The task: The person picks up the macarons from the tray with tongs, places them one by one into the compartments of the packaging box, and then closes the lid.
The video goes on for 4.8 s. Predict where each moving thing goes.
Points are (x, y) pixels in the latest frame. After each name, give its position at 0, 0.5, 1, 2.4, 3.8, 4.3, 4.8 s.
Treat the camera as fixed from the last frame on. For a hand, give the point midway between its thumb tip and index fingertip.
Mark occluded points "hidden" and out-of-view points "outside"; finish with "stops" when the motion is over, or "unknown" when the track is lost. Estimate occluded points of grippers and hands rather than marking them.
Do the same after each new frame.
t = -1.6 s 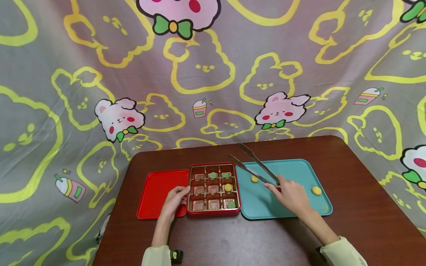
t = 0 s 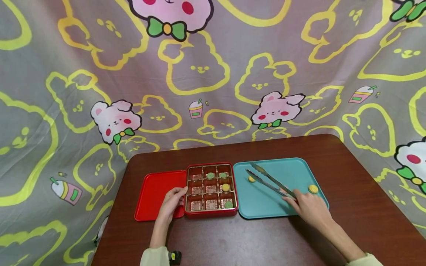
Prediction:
metal tongs with red handle: (276, 185) (279, 188) (284, 190) (302, 197) (261, 182) (244, 186) (235, 190)
pink macaron: (283, 189) (283, 189) (283, 189) (286, 186) (243, 171) (225, 176) (217, 182)
right hand: (290, 200) (295, 205) (301, 207) (318, 216) (275, 198) (258, 200) (248, 203)

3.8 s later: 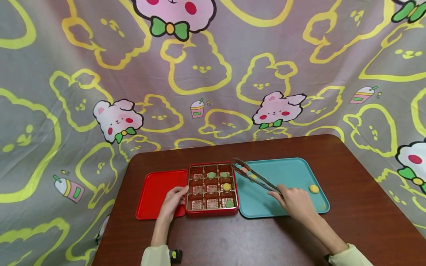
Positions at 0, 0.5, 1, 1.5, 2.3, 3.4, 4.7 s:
metal tongs with red handle: (262, 182) (246, 185) (236, 189) (232, 191) (236, 188) (248, 187) (281, 187)
pink macaron: (244, 171) (226, 175) (218, 181) (214, 184) (212, 189) stops
right hand: (276, 197) (259, 200) (249, 202) (246, 204) (249, 201) (261, 200) (296, 203)

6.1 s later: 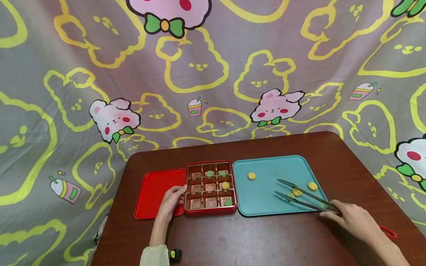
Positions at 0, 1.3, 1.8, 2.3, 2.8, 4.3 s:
metal tongs with red handle: (310, 200) (319, 203) (323, 206) (324, 204) (316, 193) (277, 181)
green macaron: (290, 197) (291, 194) (292, 193) (299, 189) (294, 179) (257, 170)
right hand: (327, 215) (340, 221) (341, 222) (344, 220) (334, 211) (293, 196)

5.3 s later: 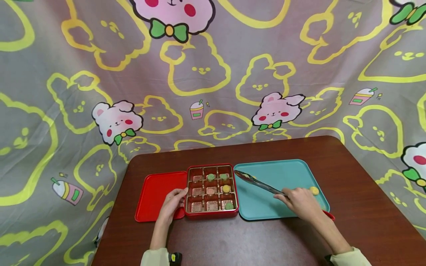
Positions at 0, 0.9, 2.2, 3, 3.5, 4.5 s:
metal tongs with red handle: (266, 187) (251, 190) (235, 203) (239, 195) (251, 191) (270, 184)
green macaron: (246, 177) (231, 182) (214, 196) (211, 207) stops
right hand: (280, 201) (267, 204) (250, 214) (254, 208) (263, 204) (284, 200)

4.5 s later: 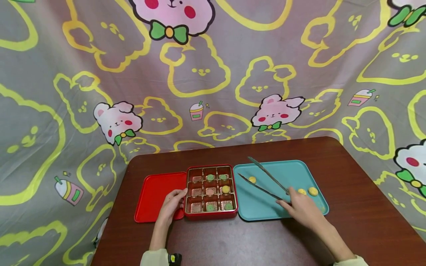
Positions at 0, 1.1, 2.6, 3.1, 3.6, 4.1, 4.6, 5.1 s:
metal tongs with red handle: (270, 185) (276, 195) (260, 183) (246, 181) (231, 181) (222, 182) (224, 178) (245, 171)
yellow macaron: (252, 180) (252, 179) (231, 166) (219, 167) (203, 169) (196, 172) (196, 178) (196, 178)
right hand: (283, 200) (293, 211) (274, 197) (260, 196) (244, 195) (235, 194) (236, 190) (259, 187)

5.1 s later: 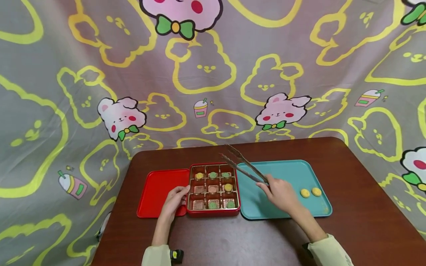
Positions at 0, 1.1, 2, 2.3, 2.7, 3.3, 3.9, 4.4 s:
metal tongs with red handle: (249, 170) (290, 182) (320, 198) (332, 202) (335, 203) (332, 205) (326, 198) (323, 192)
yellow macaron: (305, 193) (305, 193) (305, 193) (305, 193) (305, 193) (303, 191) (303, 184) (303, 179)
right hand: (262, 186) (304, 199) (336, 216) (348, 219) (351, 220) (347, 221) (340, 214) (339, 210)

